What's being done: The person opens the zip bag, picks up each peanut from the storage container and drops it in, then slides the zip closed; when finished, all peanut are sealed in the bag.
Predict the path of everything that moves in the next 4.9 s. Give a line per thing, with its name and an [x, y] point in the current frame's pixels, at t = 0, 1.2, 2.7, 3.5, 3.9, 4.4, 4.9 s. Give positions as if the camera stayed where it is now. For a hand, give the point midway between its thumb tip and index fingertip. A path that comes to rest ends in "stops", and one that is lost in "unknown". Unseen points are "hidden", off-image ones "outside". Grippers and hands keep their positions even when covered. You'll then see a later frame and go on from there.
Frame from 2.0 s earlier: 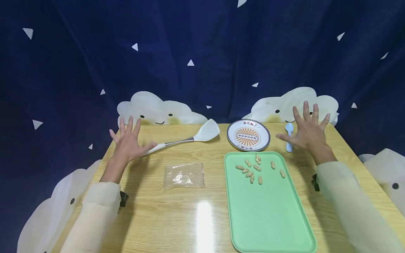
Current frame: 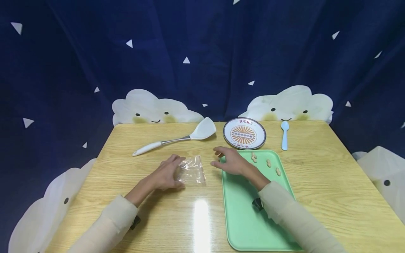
clear plastic zip bag: [188, 171] [189, 171] [197, 176] [200, 178] stops
left hand: [186, 172] [189, 172] [206, 170] [203, 172] [201, 167] stops
right hand: [214, 156] [205, 170] [206, 169] [210, 173] [210, 167] [210, 168] [211, 172]

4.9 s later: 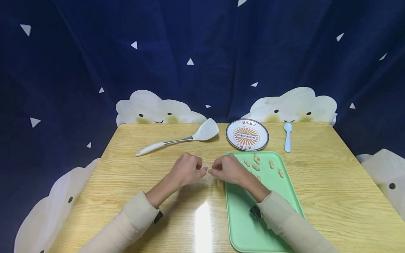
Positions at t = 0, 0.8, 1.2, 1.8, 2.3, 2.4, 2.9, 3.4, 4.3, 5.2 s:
peanut in shell: [256, 167] [256, 167] [256, 167] [256, 167] [256, 167] [256, 167] [256, 167] [255, 167] [236, 163] hidden
left hand: [202, 170] [208, 174] [209, 177] [213, 169] [214, 171] [213, 171] stops
right hand: [213, 172] [217, 174] [216, 173] [215, 173] [217, 170] [220, 167] [255, 160] [259, 167] [240, 164] [213, 164]

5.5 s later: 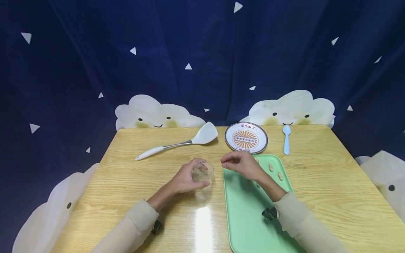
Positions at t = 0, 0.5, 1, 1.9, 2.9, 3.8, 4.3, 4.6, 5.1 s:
peanut in shell: [255, 160] [255, 160] [257, 160] [248, 154] [204, 166] hidden hidden hidden hidden
peanut in shell: [255, 164] [255, 164] [255, 164] [255, 164] [255, 164] [255, 164] [255, 164] [254, 164] [247, 157]
right hand: [224, 163] [255, 155] [260, 159] [251, 155] [209, 167] [248, 156] [257, 163] [257, 164] [250, 157]

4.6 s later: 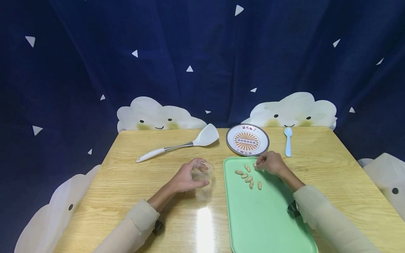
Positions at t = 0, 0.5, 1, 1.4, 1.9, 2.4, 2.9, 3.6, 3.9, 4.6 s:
peanut in shell: [256, 166] [248, 159] [225, 158] [209, 166] hidden hidden hidden hidden hidden hidden
peanut in shell: [247, 168] [247, 168] hidden hidden hidden hidden [248, 168] [242, 163] [232, 162] [209, 169]
right hand: [258, 166] [251, 159] [227, 159] [213, 165] [219, 163] [238, 161] [250, 168] [245, 164] [235, 163] [213, 168]

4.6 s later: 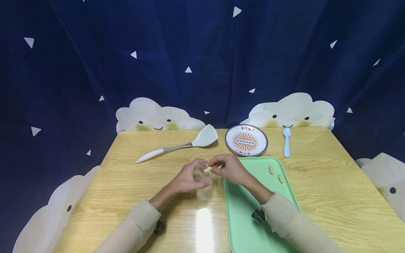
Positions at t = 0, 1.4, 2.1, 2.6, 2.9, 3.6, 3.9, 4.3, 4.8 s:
peanut in shell: hidden [237, 172] [232, 163] [212, 164] [206, 167] hidden hidden hidden hidden
right hand: [212, 168] [240, 172] [234, 164] [216, 164] [210, 167] [234, 165] [244, 170] [245, 176] [244, 174]

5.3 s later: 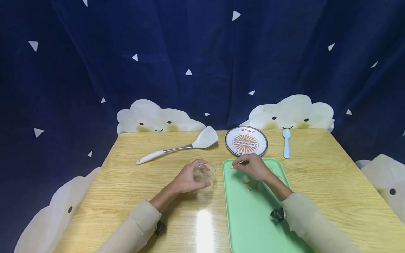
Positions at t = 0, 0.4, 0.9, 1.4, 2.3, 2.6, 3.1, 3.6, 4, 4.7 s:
peanut in shell: [233, 167] [216, 164] hidden hidden hidden hidden hidden hidden hidden hidden
peanut in shell: [247, 181] [247, 181] [247, 181] [247, 181] [246, 181] [244, 179] [236, 167] [217, 163] [207, 170] hidden
right hand: [235, 167] [219, 164] [214, 167] [233, 166] [249, 180] [248, 178] [238, 167] [220, 163] [211, 167] [235, 168]

